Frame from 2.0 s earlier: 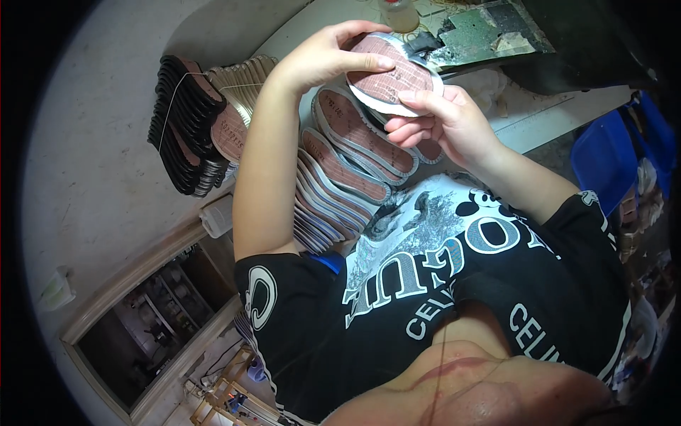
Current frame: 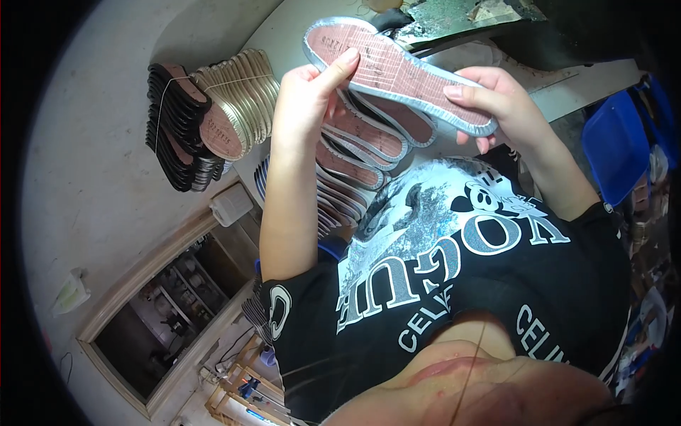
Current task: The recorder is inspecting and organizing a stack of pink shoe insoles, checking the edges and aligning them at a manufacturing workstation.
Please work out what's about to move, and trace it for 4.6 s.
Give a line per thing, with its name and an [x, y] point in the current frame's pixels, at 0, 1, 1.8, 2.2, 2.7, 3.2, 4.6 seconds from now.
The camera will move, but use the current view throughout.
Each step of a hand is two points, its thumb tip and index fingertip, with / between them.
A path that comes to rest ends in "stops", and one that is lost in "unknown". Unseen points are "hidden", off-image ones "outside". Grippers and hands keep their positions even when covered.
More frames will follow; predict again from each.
pink insole with silver-white edging: [396, 75] [327, 125] [328, 130] [337, 128] [337, 107] [347, 99] [359, 89]
left hand: [354, 54]/[349, 87] [312, 141]/[329, 124] [350, 187]/[352, 142] [357, 181]/[358, 144] [344, 129]/[345, 104] [394, 133]/[396, 116] [326, 79]/[330, 66]
right hand: [453, 91]/[441, 104] [385, 138]/[374, 121] [401, 156]/[405, 149] [393, 156]/[407, 145] [395, 133]/[397, 127] [418, 111]/[432, 108] [422, 130]/[413, 133]

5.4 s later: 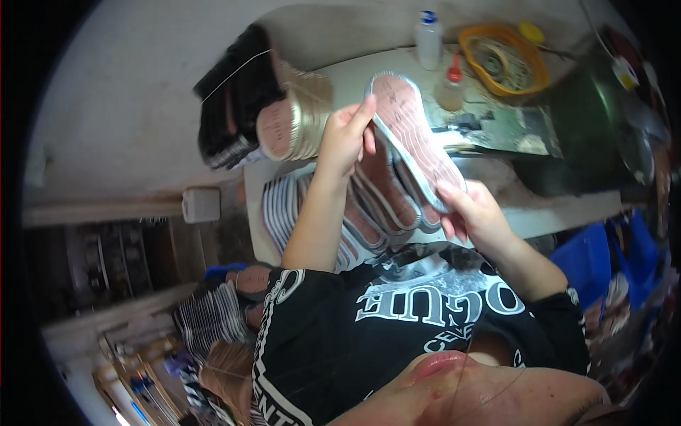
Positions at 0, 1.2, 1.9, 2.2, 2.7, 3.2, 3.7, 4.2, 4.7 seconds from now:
pink insole with silver-white edging: [417, 144] [376, 175] stops
pink insole with white edging: hidden [320, 205] [468, 188] [443, 171] [443, 171] [454, 143] [439, 138] [411, 133] [392, 144]
left hand: [369, 100]/[373, 125] [313, 208]/[289, 177] [455, 124]/[456, 112] [426, 129]/[420, 116] [421, 114]/[408, 112] [425, 91]/[414, 93] [443, 127]/[443, 109] [432, 128]/[415, 115] [426, 131]/[406, 128]
right hand: [445, 183]/[436, 213] [401, 227]/[398, 212] [493, 181]/[468, 155] [455, 172]/[451, 185] [478, 152]/[458, 169] [481, 198]/[465, 194] [455, 154]/[437, 158] [458, 138]/[434, 149] [455, 132]/[434, 141]

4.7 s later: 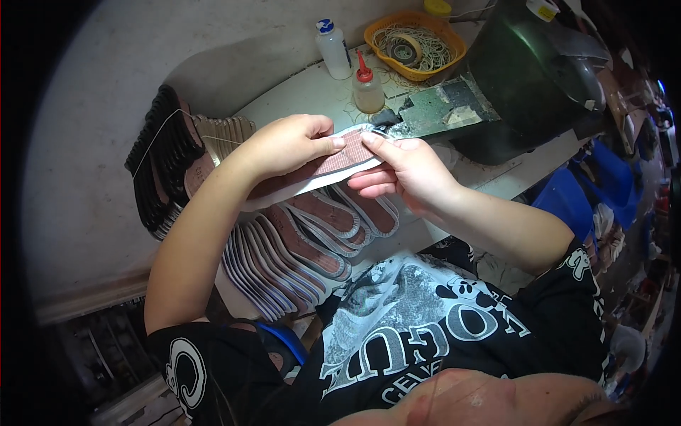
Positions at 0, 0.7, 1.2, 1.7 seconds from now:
pink insole with white edging: [314, 168] [373, 215] [382, 175] [355, 148]
left hand: [343, 144]/[326, 147] [365, 153]/[363, 181] [361, 124]/[340, 154] [359, 140]/[355, 135]
right hand: [371, 135]/[355, 152] [381, 146]/[375, 158] [407, 211]/[396, 213] [374, 170]/[364, 186]

